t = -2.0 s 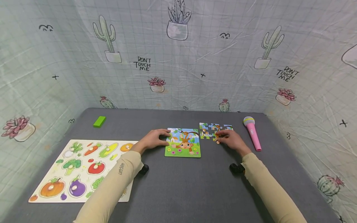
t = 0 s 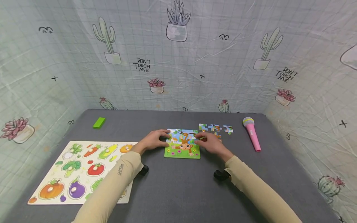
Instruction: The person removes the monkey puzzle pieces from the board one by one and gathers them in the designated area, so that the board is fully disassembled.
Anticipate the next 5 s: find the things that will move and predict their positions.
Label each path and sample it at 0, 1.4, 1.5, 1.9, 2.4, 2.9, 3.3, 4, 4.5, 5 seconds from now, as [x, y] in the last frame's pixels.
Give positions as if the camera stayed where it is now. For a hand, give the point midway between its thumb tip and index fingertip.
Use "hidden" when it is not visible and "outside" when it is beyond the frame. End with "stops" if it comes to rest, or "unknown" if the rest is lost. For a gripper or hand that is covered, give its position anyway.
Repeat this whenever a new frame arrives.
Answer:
blue, brown and green jigsaw edge piece: [193, 142] [192, 141] [192, 141] [190, 142] [191, 140] [198, 137] [207, 136] [226, 134] [236, 136] [235, 138]
right hand: [195, 140] [188, 145] [188, 145] [188, 144] [189, 141] [195, 139] [202, 138] [222, 134] [234, 136] [234, 138]

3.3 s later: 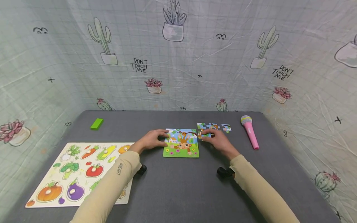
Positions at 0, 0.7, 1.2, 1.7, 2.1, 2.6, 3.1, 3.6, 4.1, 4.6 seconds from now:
blue, brown and green jigsaw edge piece: [205, 135] [224, 133] [234, 135] [233, 137] [230, 138] stops
right hand: [201, 137] [220, 133] [232, 135] [232, 137] [229, 138] [230, 138] [230, 139] [228, 137] [187, 141] [172, 147]

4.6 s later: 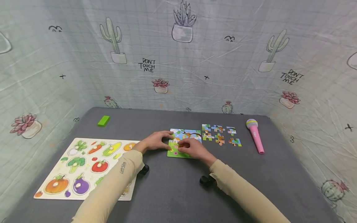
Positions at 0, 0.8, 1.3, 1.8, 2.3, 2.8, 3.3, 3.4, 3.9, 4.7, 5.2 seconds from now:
green jigsaw corner piece with flowers: [173, 152] [173, 150] [173, 149] [173, 150] [174, 150] [175, 148] [196, 142] [198, 142] [212, 144] [209, 148] [208, 148]
right hand: [177, 147] [174, 150] [173, 151] [172, 151] [172, 150] [173, 147] [194, 141] [198, 141] [211, 145] [208, 147] [207, 147]

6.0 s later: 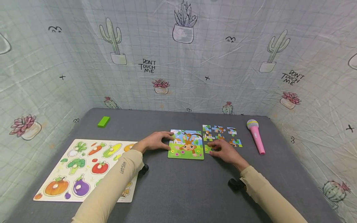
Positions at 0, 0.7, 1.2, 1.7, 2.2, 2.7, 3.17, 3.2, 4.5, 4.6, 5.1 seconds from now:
green and brown jigsaw edge piece: [186, 154] [186, 154] [186, 154] [185, 152] [184, 152] [184, 152] [184, 152] [184, 152] [213, 145] [215, 146] [224, 151]
right hand: [208, 149] [195, 145] [187, 149] [185, 152] [185, 152] [185, 153] [184, 154] [184, 154] [211, 146] [214, 145] [223, 149]

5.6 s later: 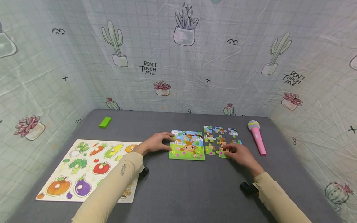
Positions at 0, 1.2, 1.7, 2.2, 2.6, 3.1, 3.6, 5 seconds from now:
right hand: [223, 151] [221, 150] [202, 148] [198, 151] [197, 153] [195, 154] [194, 155] [197, 152]

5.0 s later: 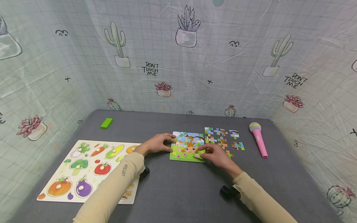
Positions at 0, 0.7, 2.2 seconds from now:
green jigsaw corner piece: [200, 154] [223, 155] [240, 157]
right hand: [198, 153] [222, 153] [241, 157]

